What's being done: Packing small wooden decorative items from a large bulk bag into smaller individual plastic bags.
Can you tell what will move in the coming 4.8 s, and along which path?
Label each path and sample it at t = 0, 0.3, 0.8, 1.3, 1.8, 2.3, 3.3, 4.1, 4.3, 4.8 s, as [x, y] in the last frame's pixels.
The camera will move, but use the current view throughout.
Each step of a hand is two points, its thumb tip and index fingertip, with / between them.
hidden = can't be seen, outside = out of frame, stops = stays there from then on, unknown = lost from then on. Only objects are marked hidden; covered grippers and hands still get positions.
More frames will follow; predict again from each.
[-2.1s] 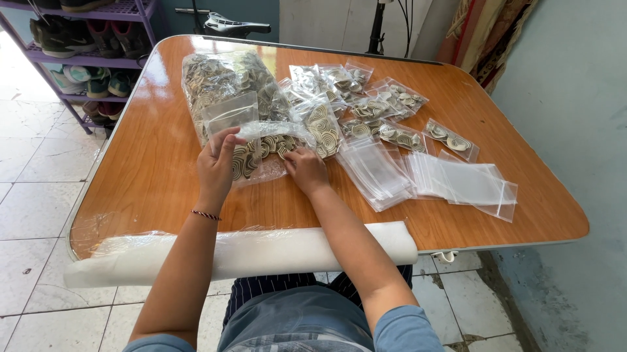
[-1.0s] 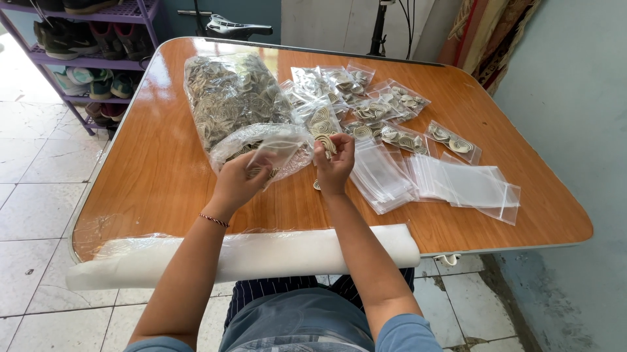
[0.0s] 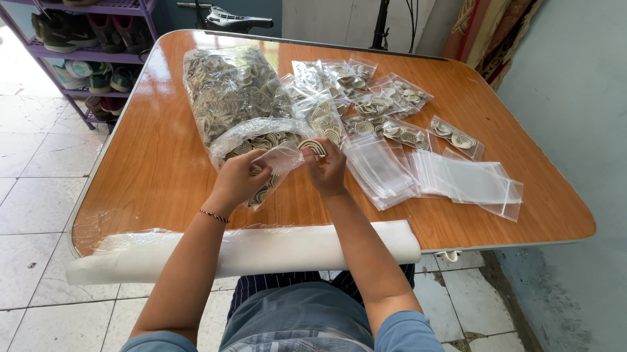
small clear plastic zip bag: [273, 171] [275, 172] [274, 173] [273, 171] [273, 171] [272, 171] [274, 161] [278, 162] [277, 162] [266, 158]
striped spiral wooden piece: [312, 148] [313, 147] [304, 152] [292, 150] [288, 150] [282, 150] [280, 146] [281, 154] [280, 155] [264, 139]
left hand: [269, 172]/[272, 156] [271, 172]/[275, 156] [273, 175]/[276, 156] [271, 171]/[274, 153] [273, 166]/[275, 153] [271, 156]/[276, 153] [269, 152]/[272, 144] [274, 160]/[279, 149] [275, 160]/[279, 151] [256, 141]/[260, 135]
right hand: [305, 148]/[308, 148] [307, 148]/[307, 154] [307, 151]/[297, 148] [307, 150]/[297, 151] [303, 152]/[298, 151] [284, 158]/[293, 151] [288, 153]/[291, 149] [286, 157]/[287, 154] [289, 155]/[290, 154] [299, 153]/[304, 134]

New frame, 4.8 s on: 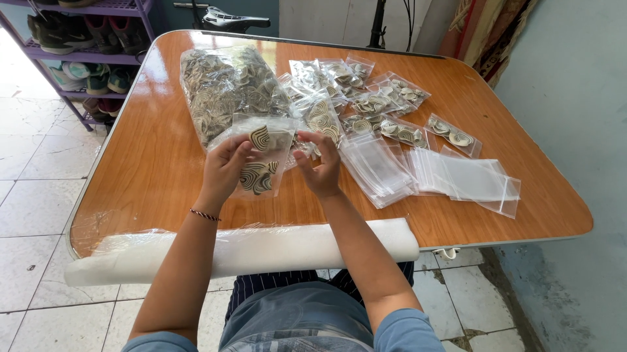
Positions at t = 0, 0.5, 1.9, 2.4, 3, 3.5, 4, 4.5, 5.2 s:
small clear plastic zip bag: [262, 156] [259, 152] [272, 143] [273, 148] [253, 135] stops
striped spiral wooden piece: [260, 138] [262, 151] [269, 144] [269, 150] [244, 143] stops
left hand: [252, 140]/[256, 134] [248, 139]/[253, 124] [271, 157]/[266, 139] [274, 165]/[270, 151] [253, 148]/[249, 141] stops
right hand: [295, 151]/[300, 133] [279, 154]/[279, 150] [283, 148]/[280, 146] [279, 154]/[279, 149] [286, 153]/[283, 149] [277, 160]/[277, 143] [277, 158]/[276, 144] [281, 157]/[278, 147] [282, 155]/[276, 146]

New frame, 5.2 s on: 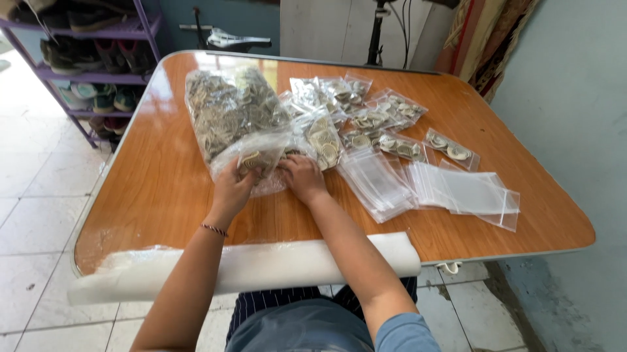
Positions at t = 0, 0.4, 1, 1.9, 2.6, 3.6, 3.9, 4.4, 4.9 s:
right hand: [284, 172]/[279, 163] [285, 174]/[278, 166] [286, 174]/[283, 157] [287, 174]/[284, 158] [284, 176]/[279, 163] [284, 167]/[281, 161] [288, 163]/[290, 151] [284, 166]/[285, 157] [285, 172]/[290, 171]

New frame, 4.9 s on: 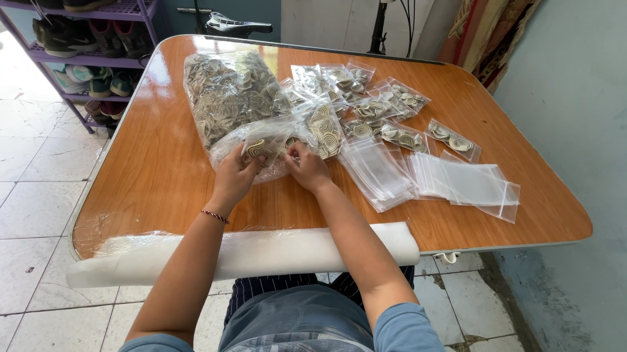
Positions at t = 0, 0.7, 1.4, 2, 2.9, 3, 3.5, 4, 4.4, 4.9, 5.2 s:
small clear plastic zip bag: [263, 143] [264, 143] [265, 142] [267, 141] [268, 142] [268, 142] [267, 140] [270, 142] [271, 145] [275, 148] [276, 149]
striped spiral wooden piece: [255, 148] [255, 149] [255, 149] [257, 148] [257, 149] [257, 149] [257, 147] [259, 148] [262, 151] [265, 156] [266, 157]
striped spiral wooden piece: [291, 145] [295, 146] [309, 137] [320, 132] [308, 136] [309, 135] [314, 136] [301, 150] [304, 150] [309, 149] [311, 148]
right hand: [286, 158]/[290, 158] [287, 145]/[291, 148] [300, 137]/[303, 137] [307, 137]/[318, 129] [293, 141]/[305, 125] [292, 139]/[303, 127] [295, 141]/[303, 132] [285, 150]/[290, 144] [290, 149]/[294, 143] [296, 147]/[301, 139] [299, 142]/[301, 134]

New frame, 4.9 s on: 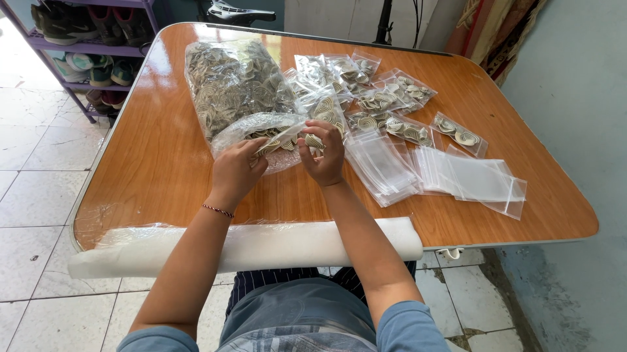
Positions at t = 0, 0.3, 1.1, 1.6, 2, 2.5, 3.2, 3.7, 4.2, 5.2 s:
striped spiral wooden piece: [312, 142] [315, 140] [317, 140] [311, 133] [309, 129] [306, 128] [303, 135] [300, 135] [296, 134] [287, 123]
right hand: [299, 139]/[304, 132] [303, 134]/[305, 126] [302, 141]/[304, 140] [304, 138]/[310, 139] [301, 134]/[309, 126] [310, 133]/[311, 134] [321, 131]/[311, 137] [323, 131]/[311, 137] [313, 129]/[310, 130] [291, 142]/[314, 113]

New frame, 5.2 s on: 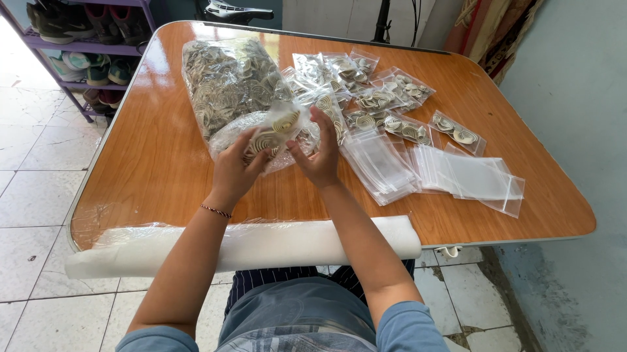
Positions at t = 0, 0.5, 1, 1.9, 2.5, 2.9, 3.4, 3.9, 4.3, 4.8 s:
small clear plastic zip bag: [271, 135] [268, 140] [261, 152] [272, 176] [271, 176] [269, 175] [271, 172] [272, 167] [271, 168] [269, 164]
striped spiral wooden piece: [263, 143] [264, 142] [260, 156] [268, 162] [270, 173] [268, 163] [263, 161] [266, 156] [265, 157] [263, 161]
striped spiral wooden piece: [285, 122] [280, 118] [270, 132] [288, 146] [289, 158] [287, 154] [285, 157] [290, 150] [290, 151] [281, 146]
left hand: [271, 151]/[261, 129] [271, 151]/[259, 131] [260, 139]/[256, 135] [282, 166]/[278, 150] [276, 158]/[275, 153] [281, 164]/[278, 150] [277, 169]/[274, 151] [279, 162]/[275, 142] [277, 160]/[272, 137] [269, 152]/[271, 139]
right hand: [289, 141]/[312, 112] [286, 139]/[281, 140] [274, 149]/[271, 152] [281, 145]/[276, 140] [281, 145]/[280, 148] [282, 145]/[281, 142] [280, 146]/[281, 133] [289, 138]/[291, 130] [291, 135]/[294, 127] [288, 137]/[290, 138]

